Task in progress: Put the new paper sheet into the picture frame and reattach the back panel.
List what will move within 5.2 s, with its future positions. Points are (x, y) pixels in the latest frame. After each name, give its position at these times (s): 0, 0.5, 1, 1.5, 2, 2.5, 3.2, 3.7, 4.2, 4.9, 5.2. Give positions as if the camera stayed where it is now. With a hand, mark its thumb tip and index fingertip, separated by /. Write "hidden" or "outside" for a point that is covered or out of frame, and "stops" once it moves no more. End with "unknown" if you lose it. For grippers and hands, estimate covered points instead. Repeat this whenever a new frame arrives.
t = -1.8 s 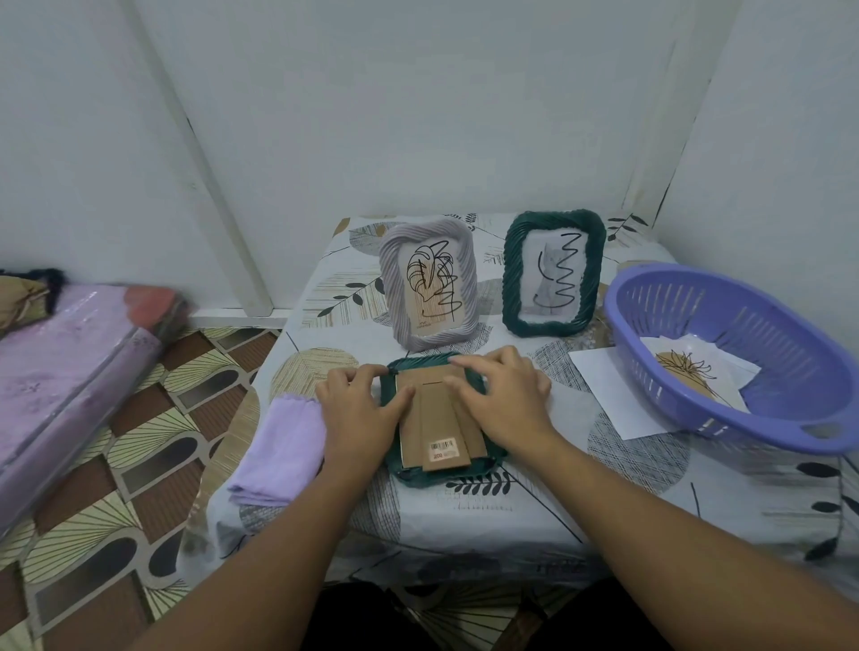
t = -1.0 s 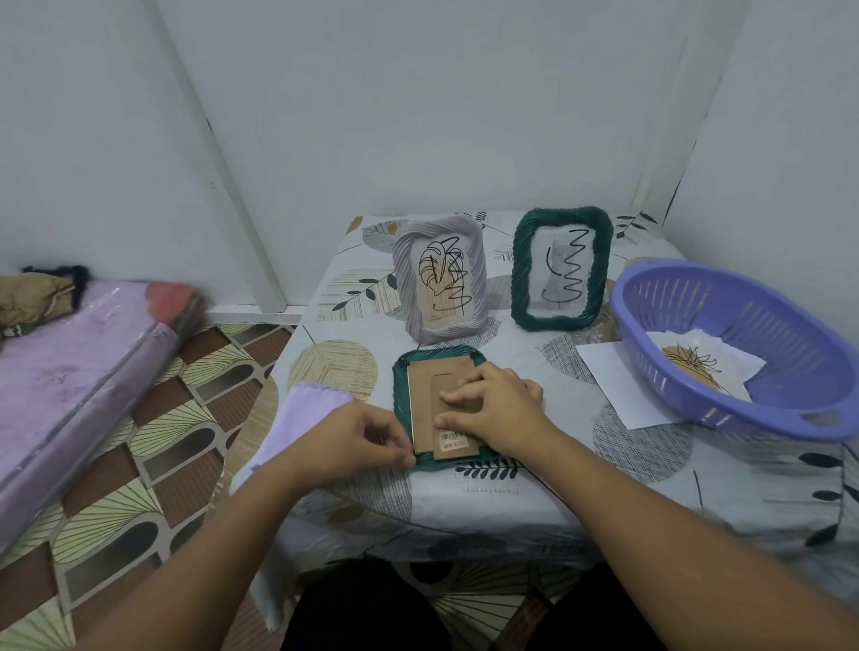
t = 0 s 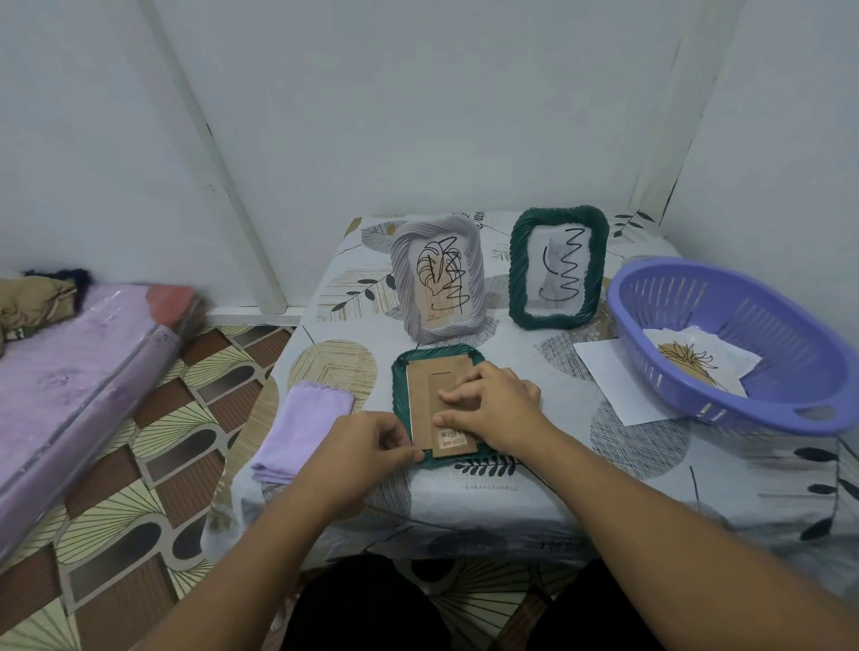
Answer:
green picture frame: (443, 405) (444, 405) (444, 405) (451, 407) (451, 407) (450, 405) (448, 406) (450, 405) (452, 404) (427, 394) (420, 368)
left hand: (422, 452)/(405, 456) (421, 439)/(404, 450) (415, 417)/(401, 423) (440, 408)/(434, 388) (452, 419)/(434, 392) (452, 419)/(434, 393) (452, 419)/(434, 393) (448, 411)/(432, 390) (415, 396)/(401, 407) (450, 345)/(435, 360) (415, 323)/(408, 341)
right hand: (430, 412)/(438, 390) (430, 412)/(438, 390) (432, 411)/(438, 390) (464, 404)/(465, 397) (483, 448)/(489, 431) (491, 451)/(490, 435) (492, 440)/(494, 432) (487, 383)/(488, 386) (491, 376)/(499, 379) (517, 317)/(474, 346) (476, 331)/(463, 345)

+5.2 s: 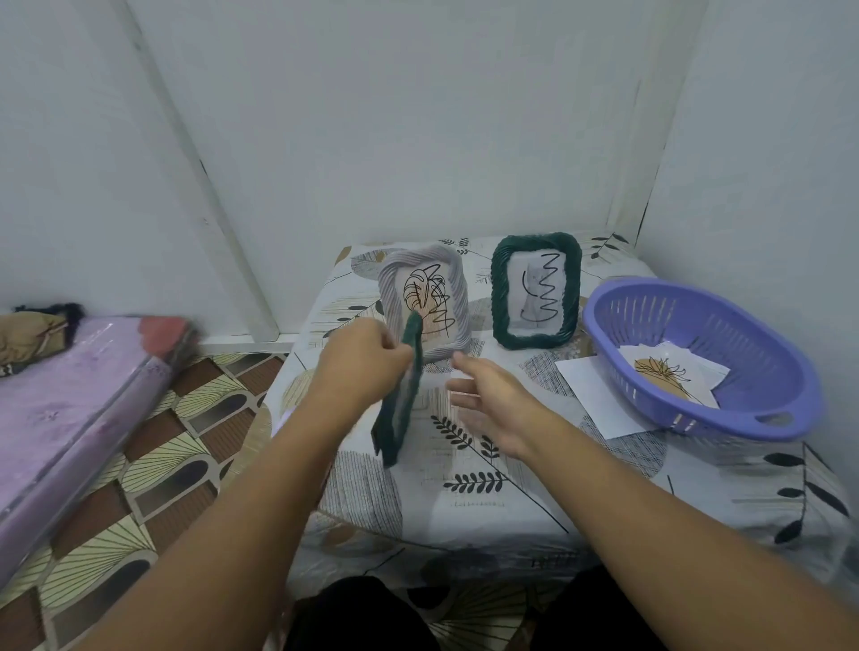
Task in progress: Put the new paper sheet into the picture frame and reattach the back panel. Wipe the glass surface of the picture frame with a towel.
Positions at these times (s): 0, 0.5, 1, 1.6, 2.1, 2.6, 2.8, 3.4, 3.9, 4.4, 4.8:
green picture frame: (400, 391) (438, 400) (435, 425) (427, 436) (423, 451) stops
lilac towel: (282, 421) (282, 421) (282, 421) (282, 421) (263, 467) (271, 440) (283, 438) (320, 427) (313, 432) (307, 437) (333, 418)
left hand: (401, 348)/(395, 365) (392, 387)/(392, 400) (394, 419)/(385, 431) (340, 405)/(326, 396) (302, 420)/(301, 427) (353, 385)/(355, 381) (360, 380)/(355, 365) (376, 365)/(350, 369) (375, 356)/(354, 361) (381, 349)/(370, 355) (359, 337)/(337, 352)
right hand: (460, 353)/(448, 367) (476, 373)/(461, 372) (463, 391)/(476, 411) (439, 394)/(444, 388) (391, 404)/(389, 398) (381, 380)/(377, 351) (386, 375)/(387, 374) (409, 359)/(414, 360) (418, 352)/(419, 354) (397, 369)/(399, 367) (421, 353)/(428, 347)

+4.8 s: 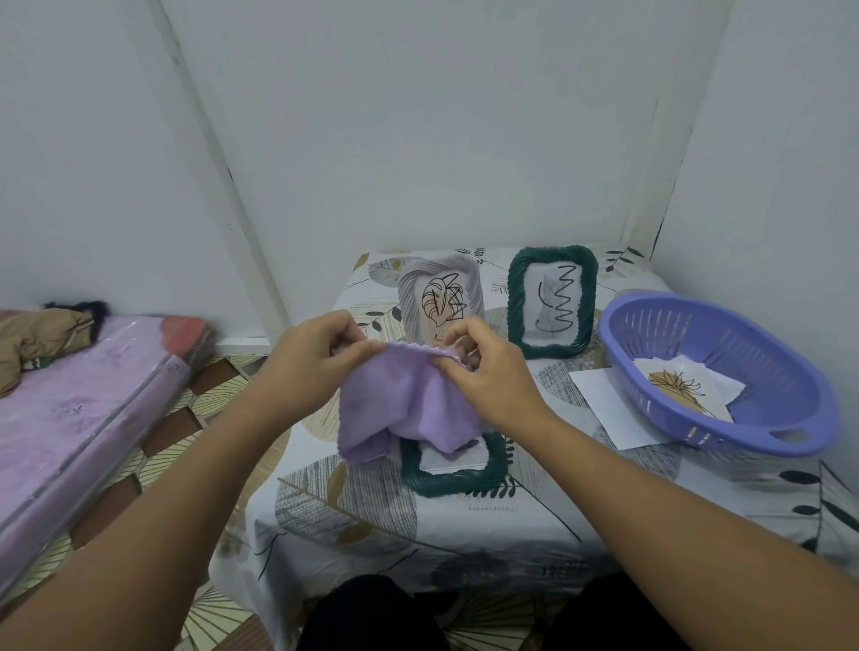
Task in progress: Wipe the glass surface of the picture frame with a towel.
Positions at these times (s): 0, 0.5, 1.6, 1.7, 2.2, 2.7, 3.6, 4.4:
green picture frame: (456, 459) (456, 459) (456, 459) (456, 459) (456, 459) (430, 417) (406, 419) (400, 422)
lilac towel: (405, 400) (486, 362) (462, 433) (469, 423) (480, 432) (474, 425) (447, 425) (442, 427)
left hand: (383, 341)/(361, 355) (433, 325)/(426, 330) (435, 356)/(441, 362) (420, 351)/(425, 359) (410, 384)/(401, 374) (416, 398)/(413, 376) (414, 421)/(408, 394) (420, 428)/(408, 395)
right hand: (441, 358)/(447, 352) (509, 301)/(515, 310) (460, 397)/(463, 393) (479, 381)/(479, 380) (479, 403)/(480, 376) (485, 381)/(483, 386) (437, 402)/(443, 397) (433, 414)/(438, 408)

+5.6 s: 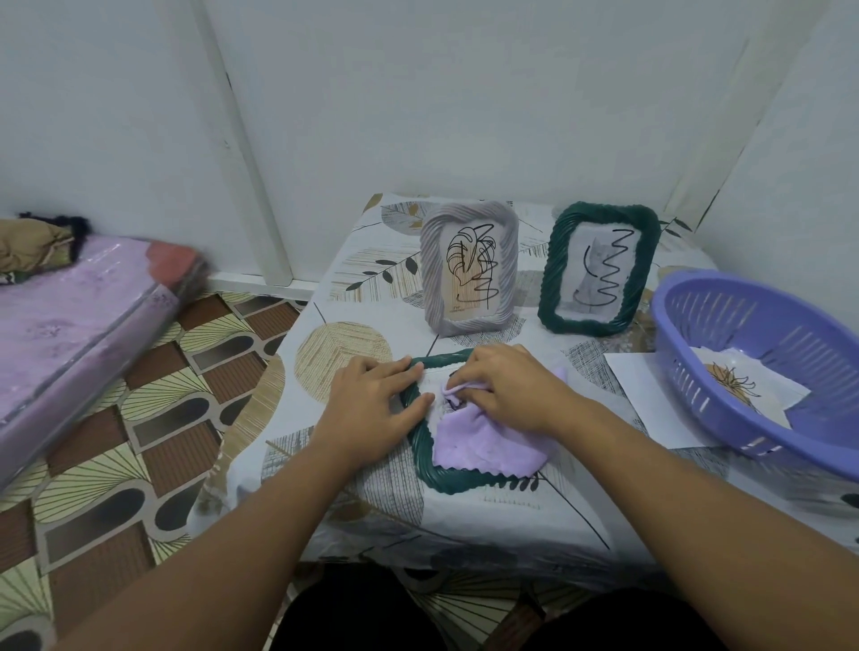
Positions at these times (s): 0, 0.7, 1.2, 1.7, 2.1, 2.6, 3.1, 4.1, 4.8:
green picture frame: (432, 423) (431, 424) (439, 433) (444, 433) (456, 435) (467, 438) (465, 429) (437, 420) (443, 432)
lilac towel: (487, 435) (488, 437) (488, 440) (488, 443) (496, 448) (506, 461) (525, 437) (493, 424) (490, 424)
right hand: (456, 386)/(443, 384) (455, 391)/(441, 390) (455, 390)/(441, 389) (455, 395)/(442, 394) (463, 402)/(450, 401) (468, 414)/(453, 411) (506, 381)/(492, 372) (463, 371)/(451, 372) (463, 370)/(454, 371)

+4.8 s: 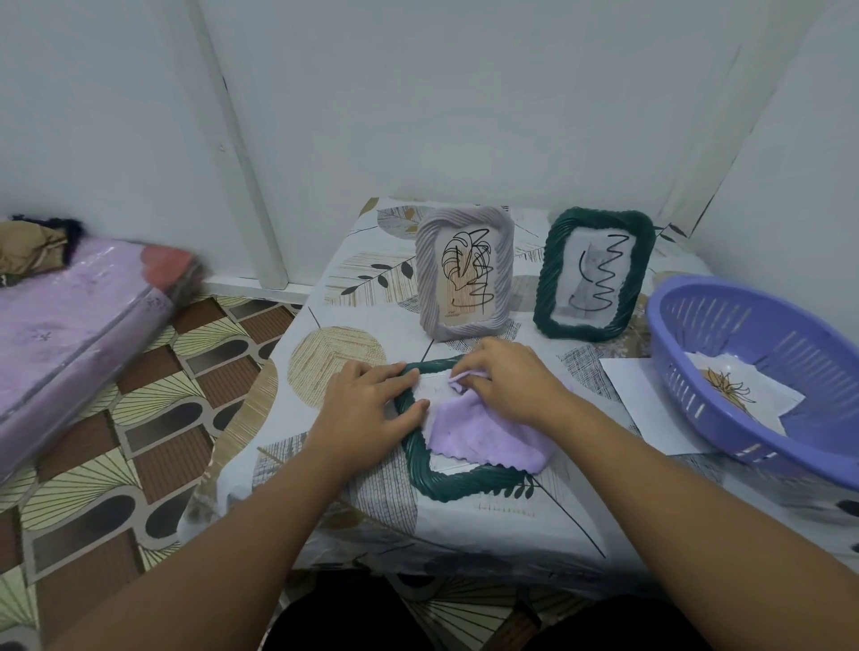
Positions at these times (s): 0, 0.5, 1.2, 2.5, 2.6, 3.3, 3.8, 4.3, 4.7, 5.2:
green picture frame: (432, 443) (438, 448) (437, 448) (451, 426) stops
lilac towel: (485, 430) (484, 427) (486, 430) (503, 439) (503, 437) (503, 438) (511, 446) (512, 447) (510, 447) (505, 446)
right hand: (458, 375)/(448, 376) (465, 368)/(457, 371) (469, 367)/(462, 376) (474, 377)/(466, 379) (473, 376)/(464, 379) (473, 376)/(465, 384) (474, 388)/(465, 393) (473, 387)/(464, 391) (471, 386)/(463, 388) (467, 387)/(457, 387)

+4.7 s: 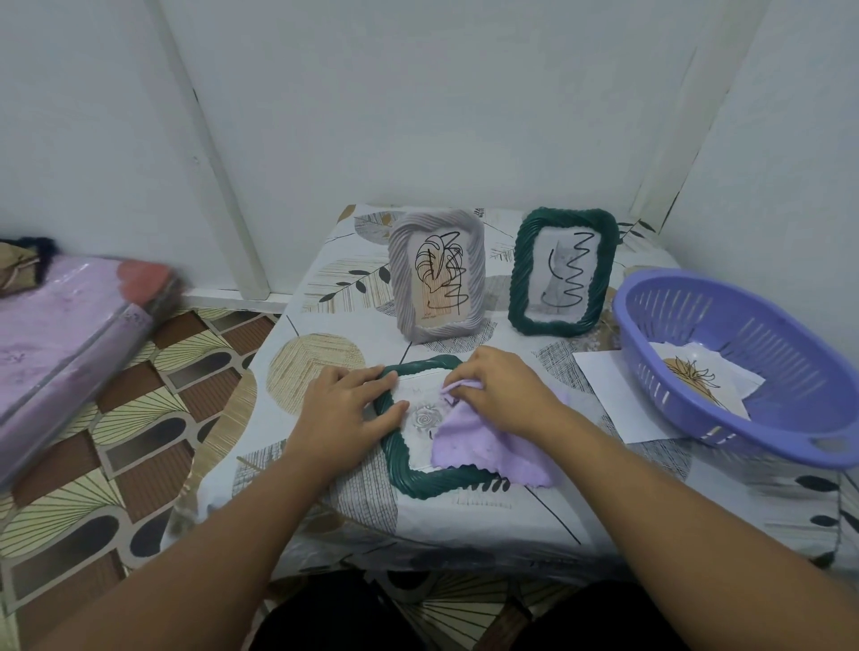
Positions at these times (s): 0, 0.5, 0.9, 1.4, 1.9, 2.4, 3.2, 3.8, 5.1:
lilac towel: (487, 443) (482, 443) (509, 452) (489, 447) (497, 448) (482, 434) (517, 464) (508, 465) (501, 459)
right hand: (448, 386)/(440, 388) (444, 387)/(435, 387) (470, 394)/(462, 393) (455, 392)/(445, 395) (456, 391)/(446, 396) (450, 374)/(442, 378) (475, 402)/(466, 402) (461, 409)/(451, 411) (461, 397)/(448, 398)

